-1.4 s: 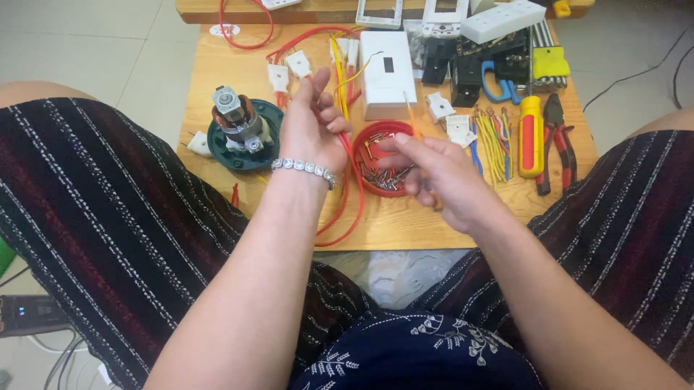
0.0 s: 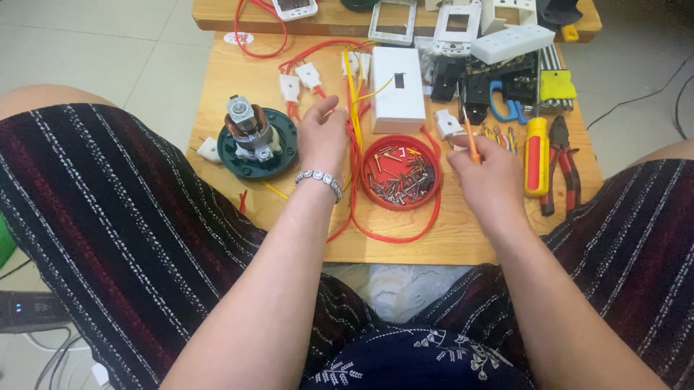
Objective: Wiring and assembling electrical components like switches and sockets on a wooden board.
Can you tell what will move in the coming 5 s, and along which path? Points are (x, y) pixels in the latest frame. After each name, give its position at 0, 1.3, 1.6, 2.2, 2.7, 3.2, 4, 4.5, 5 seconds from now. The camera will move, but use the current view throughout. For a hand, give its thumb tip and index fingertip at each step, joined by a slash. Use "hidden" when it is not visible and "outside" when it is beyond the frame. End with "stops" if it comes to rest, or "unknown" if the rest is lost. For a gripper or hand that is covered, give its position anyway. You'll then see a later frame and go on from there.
orange screwdriver: (472, 143) (455, 144) (460, 141) (494, 131) (511, 135) (500, 138) (497, 142) stops
white plug body: (309, 76) (377, 31) (388, 36) (469, 122) (473, 127) (457, 128) stops
red power cord: (390, 239) (359, 268) (353, 269) (332, 245) (330, 246) (322, 201) (321, 208) (318, 212) (327, 196)
left hand: (342, 110)/(335, 98) (359, 90)/(361, 65) (366, 99)/(373, 74) (427, 140)/(428, 155) (375, 180)/(379, 173) (357, 150)/(355, 137) (333, 185)/(348, 172) (327, 186)/(337, 176) (302, 112)/(301, 96)
right hand: (454, 158)/(456, 144) (441, 160)/(434, 149) (444, 153)/(438, 143) (487, 102)/(472, 100) (495, 111)/(491, 125) (474, 118)/(480, 128) (469, 124)/(476, 132) stops

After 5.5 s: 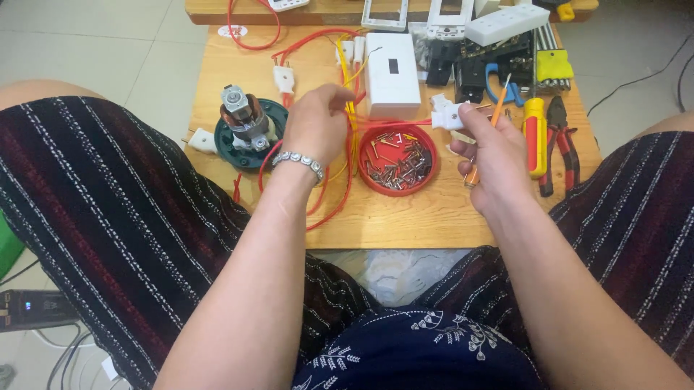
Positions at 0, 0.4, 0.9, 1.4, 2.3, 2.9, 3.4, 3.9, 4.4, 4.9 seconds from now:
orange screwdriver: (492, 125) (480, 118) (460, 116) (415, 125) (421, 146) (425, 142) (424, 145) (420, 140) stops
white plug body: (450, 117) (435, 114) (411, 115) (385, 100) (385, 97) (394, 98) (394, 106) (392, 109) stops
red power cord: (321, 195) (262, 166) (279, 153) (278, 155) (284, 147) (286, 144) (281, 148) stops
left hand: (334, 115)/(354, 99) (351, 113)/(358, 97) (411, 136)/(413, 107) (395, 114)/(384, 104) (390, 112)/(381, 95) (396, 116)/(395, 96) (390, 125)/(390, 106) (389, 126)/(385, 106) stops
right hand: (464, 107)/(470, 115) (446, 108)/(452, 104) (426, 119)/(434, 102) (414, 145)/(415, 116) (426, 134)/(412, 133) (437, 135)/(426, 141) (434, 141)/(428, 147) (424, 159)/(422, 141) (424, 158)/(426, 133) (421, 156)/(420, 139)

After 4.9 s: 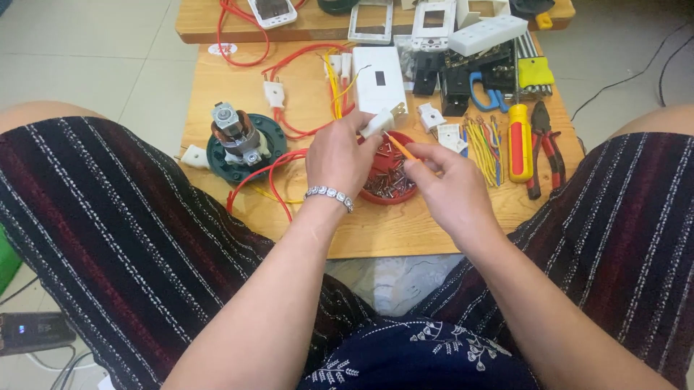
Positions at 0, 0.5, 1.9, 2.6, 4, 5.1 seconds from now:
orange screwdriver: (406, 153) (403, 153) (407, 154) (403, 155) (404, 155) (417, 166)
white plug body: (378, 125) (377, 126) (378, 127) (377, 129) (378, 130) (379, 146)
left hand: (377, 141)/(371, 121) (377, 142)/(371, 124) (379, 144)/(375, 126) (377, 144)/(373, 126) (377, 146)/(373, 128) (378, 163)/(372, 152)
right hand: (409, 168)/(408, 151) (415, 162)/(402, 157) (414, 172)/(411, 149) (411, 167)/(401, 153) (412, 169)/(405, 159) (424, 180)/(414, 159)

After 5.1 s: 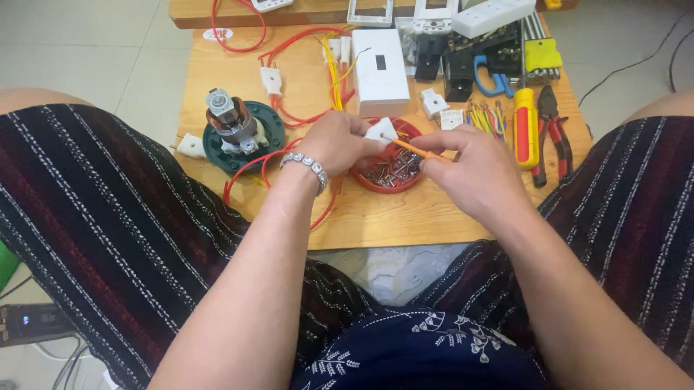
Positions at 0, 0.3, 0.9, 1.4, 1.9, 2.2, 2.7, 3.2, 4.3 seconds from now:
orange screwdriver: (421, 153) (423, 153) (424, 145) (421, 140) (424, 135) (450, 120) (444, 109) (444, 113) (436, 130)
white plug body: (381, 133) (386, 137) (380, 122) (382, 112) (378, 103) (381, 92) (413, 123) (413, 136) (403, 123)
red power cord: (266, 158) (272, 157) (271, 157) (266, 158) (267, 156) (281, 155) (289, 153) (290, 153) (281, 157)
left hand: (380, 150)/(373, 139) (386, 151)/(377, 143) (377, 136)/(374, 116) (361, 123)/(385, 105) (370, 118)/(372, 98) (385, 112)/(375, 93) (409, 140)/(411, 114) (402, 160)/(413, 124) (388, 149)/(407, 119)
right hand: (428, 167)/(417, 146) (431, 170)/(420, 150) (431, 162)/(423, 141) (430, 158)/(424, 138) (439, 150)/(428, 134) (445, 132)/(438, 118) (427, 115)/(430, 124) (421, 122)/(427, 134) (414, 135)/(419, 139)

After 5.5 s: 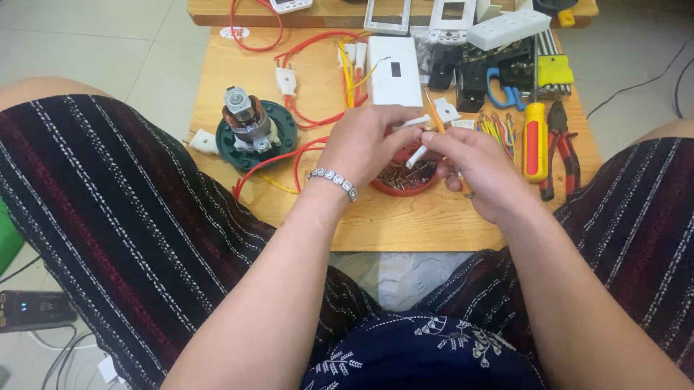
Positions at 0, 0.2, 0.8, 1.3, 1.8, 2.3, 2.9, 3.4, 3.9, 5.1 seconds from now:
orange screwdriver: (441, 128) (444, 124) (478, 132) (460, 127) (450, 124) (504, 119) (472, 112) (455, 107) (463, 112) (456, 117)
white plug body: (415, 122) (399, 106) (393, 103) (410, 111) (421, 123) (469, 116) (432, 118) stops
white plug cover half: (416, 156) (423, 152) (450, 131) (449, 135) (448, 140) (447, 145) (447, 145) hidden hidden hidden
red power cord: (296, 153) (290, 155) (287, 155) (296, 152) (299, 152) (292, 153) (293, 156) (294, 153) (291, 153) (282, 158)
metal plug prong: hidden hidden (415, 104) (432, 101) (435, 106) (407, 95) (402, 80) (411, 97) (428, 125) (424, 121)
left hand: (418, 134)/(417, 119) (407, 114)/(402, 108) (402, 107)/(394, 103) (413, 108)/(409, 102) (421, 116)/(410, 92) (399, 104)/(400, 108) (385, 98)/(389, 89) (403, 112)/(406, 99) (416, 136)/(422, 119) (412, 134)/(416, 122)
right hand: (424, 136)/(427, 148) (431, 134)/(433, 132) (448, 149)/(464, 121) (439, 123)/(442, 111) (429, 131)/(432, 125) (479, 125)/(491, 124) (458, 123)/(461, 110) (444, 116)/(437, 114) (446, 113)/(446, 118) (434, 122)/(434, 117)

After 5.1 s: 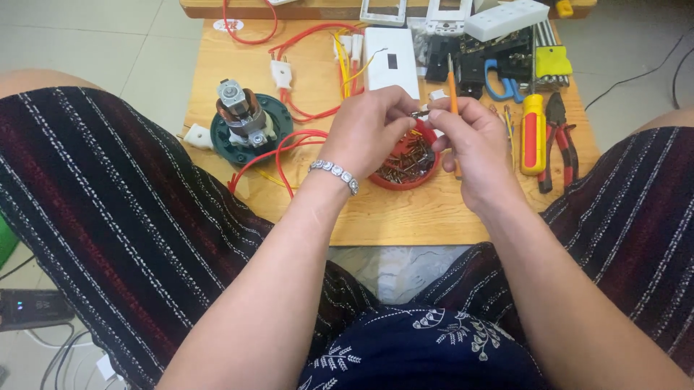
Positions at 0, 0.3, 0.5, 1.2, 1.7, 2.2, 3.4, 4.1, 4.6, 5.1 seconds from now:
orange screwdriver: (454, 108) (457, 110) (456, 110) (453, 110) (403, 124) (400, 123) (401, 123) (413, 139) (411, 142) (414, 145)
red power cord: (278, 151) (279, 149) (278, 151) (279, 150) (258, 153) stops
metal plug prong: (422, 113) (423, 119) (423, 118) (419, 115) (380, 81) (384, 83) (382, 85) (386, 87) (391, 103) (397, 108)
left hand: (410, 126)/(414, 114) (408, 130)/(416, 118) (410, 127)/(418, 117) (407, 125)/(417, 109) (372, 100)/(374, 84) (375, 104)/(379, 87) (372, 109)/(376, 89) (374, 108)/(380, 87) (377, 114)/(390, 99) (379, 123)/(390, 109)
right hand: (433, 113)/(433, 108) (435, 115)/(436, 113) (434, 116)/(435, 112) (431, 113)/(428, 109) (402, 137)/(400, 113) (405, 137)/(402, 116) (412, 132)/(400, 118) (414, 126)/(401, 117) (415, 139)/(408, 129) (418, 144)/(410, 136)

